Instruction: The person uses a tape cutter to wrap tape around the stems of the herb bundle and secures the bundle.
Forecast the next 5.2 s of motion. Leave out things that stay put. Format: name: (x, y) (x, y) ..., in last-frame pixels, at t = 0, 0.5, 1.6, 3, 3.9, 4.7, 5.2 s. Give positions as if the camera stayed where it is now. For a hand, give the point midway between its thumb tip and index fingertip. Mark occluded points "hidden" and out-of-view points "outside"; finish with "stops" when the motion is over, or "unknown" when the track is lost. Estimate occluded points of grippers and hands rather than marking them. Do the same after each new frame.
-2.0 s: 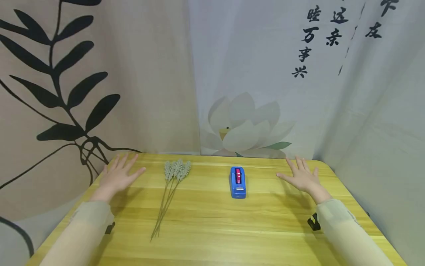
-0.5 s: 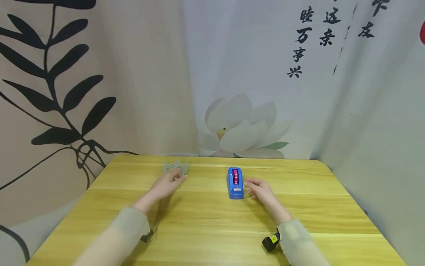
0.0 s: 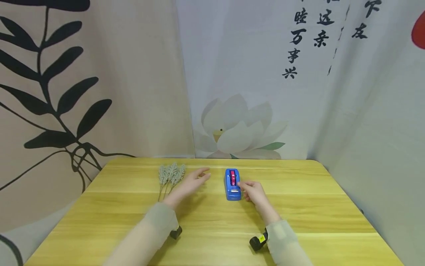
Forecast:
left hand: (206, 171) (223, 168) (226, 176) stops
right hand: (234, 184) (234, 187) (231, 188) (229, 186) (230, 192) (231, 198) (232, 200)

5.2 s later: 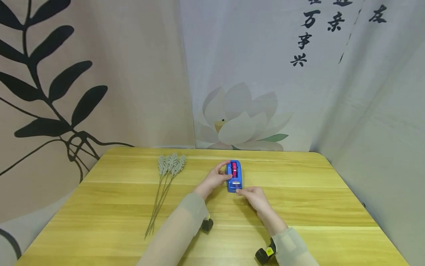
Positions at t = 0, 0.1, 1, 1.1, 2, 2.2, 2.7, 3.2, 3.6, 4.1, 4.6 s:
clear tape strip: (236, 185) (236, 185) (238, 190) (238, 190) (237, 194) stops
left hand: (227, 168) (227, 168) (228, 168) (228, 168) (227, 168) (227, 168) (227, 167) (228, 168) (218, 164) (165, 165) (159, 178)
right hand: (233, 193) (233, 194) (235, 200) (235, 201) (235, 207) (235, 207) (235, 207) (235, 209) (233, 208) stops

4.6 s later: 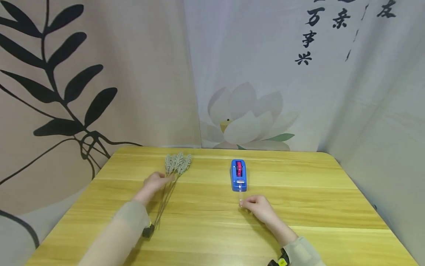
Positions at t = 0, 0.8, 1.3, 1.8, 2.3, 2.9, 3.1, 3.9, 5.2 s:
pale green herb bundle: (171, 183) (172, 184) (173, 181) (165, 174) (168, 173) (171, 164) (174, 161) (178, 185) (226, 204)
clear tape strip: (240, 194) (240, 194) (239, 194) (239, 194) (240, 194) (240, 194) (240, 194) (241, 191) (243, 178)
left hand: (165, 176) (170, 180) (172, 182) (166, 176) (165, 176) (163, 174) (165, 171) (159, 195) (203, 206)
right hand: (236, 204) (235, 204) (235, 204) (235, 204) (236, 204) (236, 204) (235, 204) (238, 199) (241, 178)

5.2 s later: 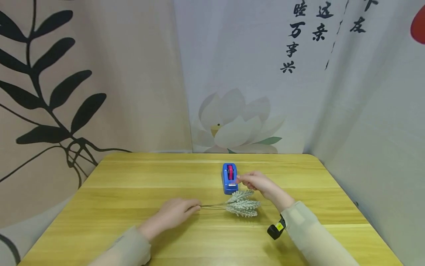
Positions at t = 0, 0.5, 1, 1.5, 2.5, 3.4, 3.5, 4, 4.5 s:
pale green herb bundle: (219, 206) (227, 203) (238, 202) (238, 200) (252, 196) stops
clear tape strip: (235, 180) (235, 179) (235, 180) (235, 181) (235, 191) (234, 196) stops
left hand: (197, 209) (203, 205) (211, 206) (210, 204) (225, 202) (227, 202) (227, 202) (229, 199) (229, 198)
right hand: (233, 180) (234, 181) (236, 183) (238, 183) (233, 197) (231, 204) stops

